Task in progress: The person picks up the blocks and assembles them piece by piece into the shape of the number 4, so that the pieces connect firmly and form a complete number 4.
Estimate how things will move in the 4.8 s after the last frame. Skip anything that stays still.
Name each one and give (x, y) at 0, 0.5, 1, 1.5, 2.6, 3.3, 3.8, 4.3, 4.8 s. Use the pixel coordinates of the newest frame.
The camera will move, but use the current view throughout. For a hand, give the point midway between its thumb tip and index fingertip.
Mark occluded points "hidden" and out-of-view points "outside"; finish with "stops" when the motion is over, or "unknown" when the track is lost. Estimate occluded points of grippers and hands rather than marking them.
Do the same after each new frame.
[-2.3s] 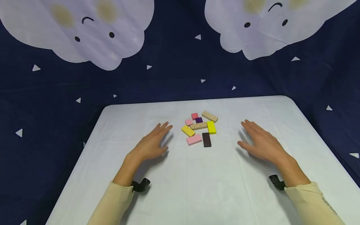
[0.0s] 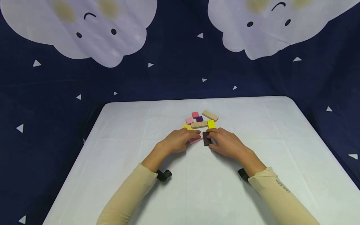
pink rectangular block: (195, 139) (195, 140) (193, 142) (194, 146) (198, 159) stops
left hand: (194, 140) (194, 139) (195, 143) (197, 147) (199, 161) stops

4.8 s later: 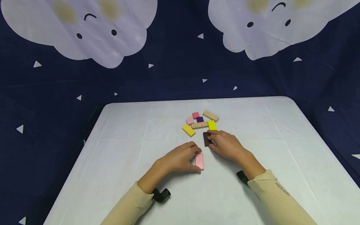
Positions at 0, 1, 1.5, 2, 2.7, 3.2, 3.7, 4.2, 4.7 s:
left hand: (201, 162) (196, 140) (190, 131) (188, 122) (186, 120) (189, 121) stops

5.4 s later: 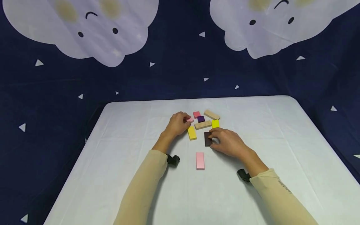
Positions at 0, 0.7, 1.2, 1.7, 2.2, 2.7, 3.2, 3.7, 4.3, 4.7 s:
dark brown rectangular block: (208, 139) (202, 144) (201, 145) (200, 145) (199, 145) stops
small light pink square block: (190, 120) (190, 120) (191, 119) (190, 120) (190, 119) (190, 119) (190, 120) (190, 119) (197, 124) (201, 130)
left hand: (190, 120) (190, 120) (190, 120) (190, 120) (190, 120) (190, 120) (190, 120) (191, 120) (199, 125) (202, 131)
right hand: (211, 142) (204, 147) (203, 149) (199, 152) (199, 154) (199, 157) stops

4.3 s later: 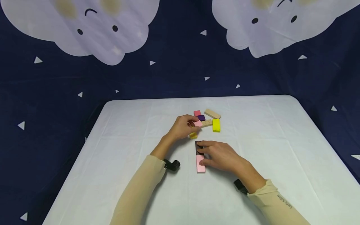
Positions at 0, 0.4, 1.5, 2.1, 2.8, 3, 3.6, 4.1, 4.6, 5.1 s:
small light pink square block: (197, 124) (201, 129) (199, 135) stops
golden yellow rectangular block: (193, 134) (193, 134) (193, 134) (193, 134) (193, 134) (193, 134) (193, 134) (190, 134) (186, 135) (185, 137)
left hand: (200, 125) (203, 130) (201, 137) (199, 138) (199, 138) (199, 138) (194, 131) (189, 133) (187, 136) (186, 138)

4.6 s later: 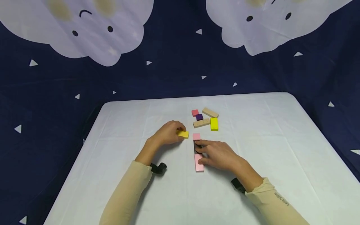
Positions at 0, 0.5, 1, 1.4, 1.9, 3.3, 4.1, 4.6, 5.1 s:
left hand: (185, 135) (184, 138) (186, 139) (188, 139) (189, 139) (190, 139) (194, 147) (196, 150) (197, 153)

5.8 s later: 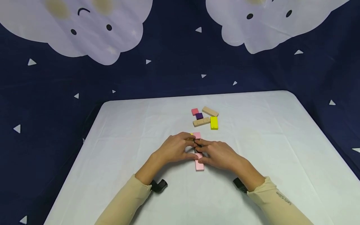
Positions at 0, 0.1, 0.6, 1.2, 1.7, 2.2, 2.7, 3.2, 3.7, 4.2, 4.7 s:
right hand: (197, 156) (197, 156) (198, 155) (199, 149) (204, 141) (208, 134) (212, 129) (213, 124) stops

